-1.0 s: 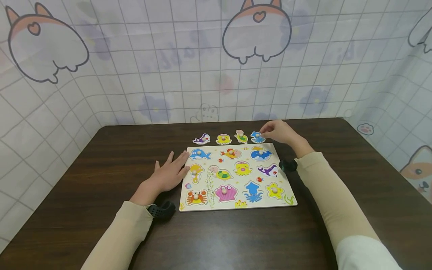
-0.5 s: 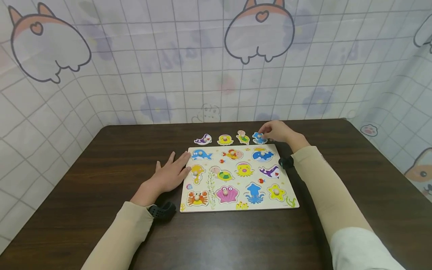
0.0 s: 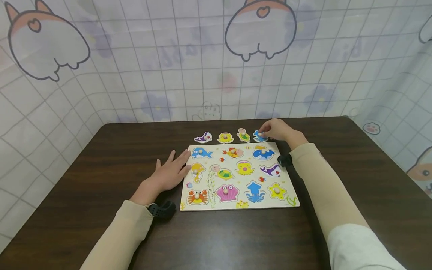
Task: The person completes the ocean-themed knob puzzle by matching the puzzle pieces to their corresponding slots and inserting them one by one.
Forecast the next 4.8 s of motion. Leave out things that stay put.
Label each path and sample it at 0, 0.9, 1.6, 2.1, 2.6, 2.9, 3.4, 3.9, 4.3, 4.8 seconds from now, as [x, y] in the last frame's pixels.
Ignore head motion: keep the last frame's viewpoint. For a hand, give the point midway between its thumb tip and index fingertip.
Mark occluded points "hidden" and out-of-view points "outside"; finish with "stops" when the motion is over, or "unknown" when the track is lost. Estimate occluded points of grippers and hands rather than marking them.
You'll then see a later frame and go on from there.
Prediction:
blue squid puzzle piece: [261, 137] [263, 131] [265, 136] [265, 145] [262, 158] [259, 167] [256, 185] [255, 190] stops
right hand: [258, 135] [260, 130] [263, 135] [263, 144] [260, 157] [258, 166] [254, 181] [253, 187] stops

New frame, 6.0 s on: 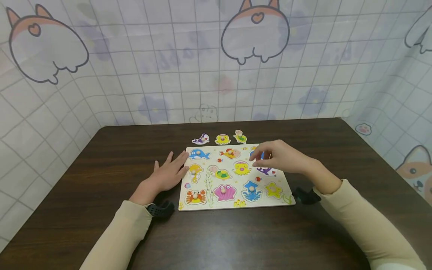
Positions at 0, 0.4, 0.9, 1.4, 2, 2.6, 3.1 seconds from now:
right hand: [251, 162] [247, 139] [241, 129] [239, 135] stops

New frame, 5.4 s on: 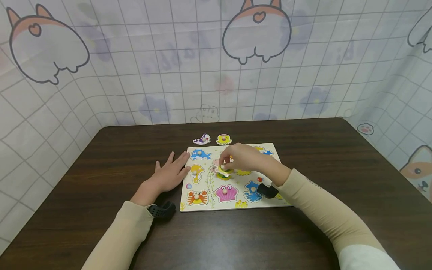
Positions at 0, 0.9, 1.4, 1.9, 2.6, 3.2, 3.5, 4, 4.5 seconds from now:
right hand: [221, 168] [219, 172] [219, 173] [219, 173] [224, 147] [223, 135] [223, 137] stops

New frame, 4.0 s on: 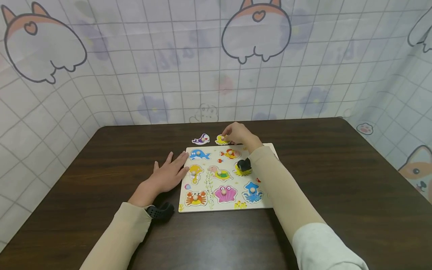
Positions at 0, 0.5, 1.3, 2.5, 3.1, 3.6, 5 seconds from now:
yellow octopus puzzle piece: [223, 140] [223, 140] [222, 136] [238, 148] [243, 163] [243, 168] [242, 168]
right hand: [222, 139] [221, 139] [222, 135] [236, 146] [241, 161] [241, 166] [240, 168]

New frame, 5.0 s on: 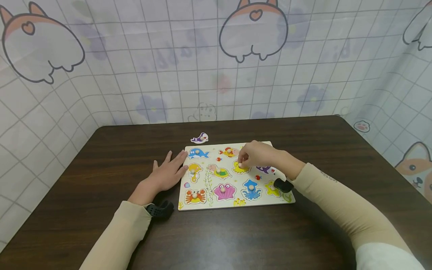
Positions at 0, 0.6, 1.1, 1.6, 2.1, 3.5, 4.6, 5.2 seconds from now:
purple whale puzzle piece: [200, 139] [200, 139] [200, 139] [200, 139] [199, 139] [203, 137] [216, 137] [234, 142]
right hand: [238, 166] [237, 150] [219, 133] [206, 132] [202, 138] [205, 139] [218, 138] [236, 144]

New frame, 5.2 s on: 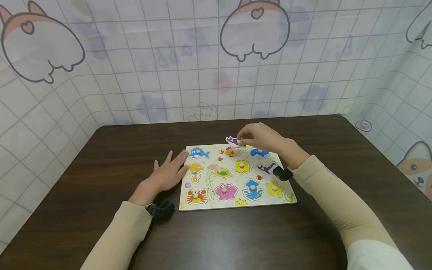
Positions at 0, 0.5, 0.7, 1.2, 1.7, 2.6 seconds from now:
purple whale puzzle piece: [235, 142] [253, 150] [257, 154] [266, 166] stops
right hand: [237, 143] [254, 151] [258, 156] [267, 167] stops

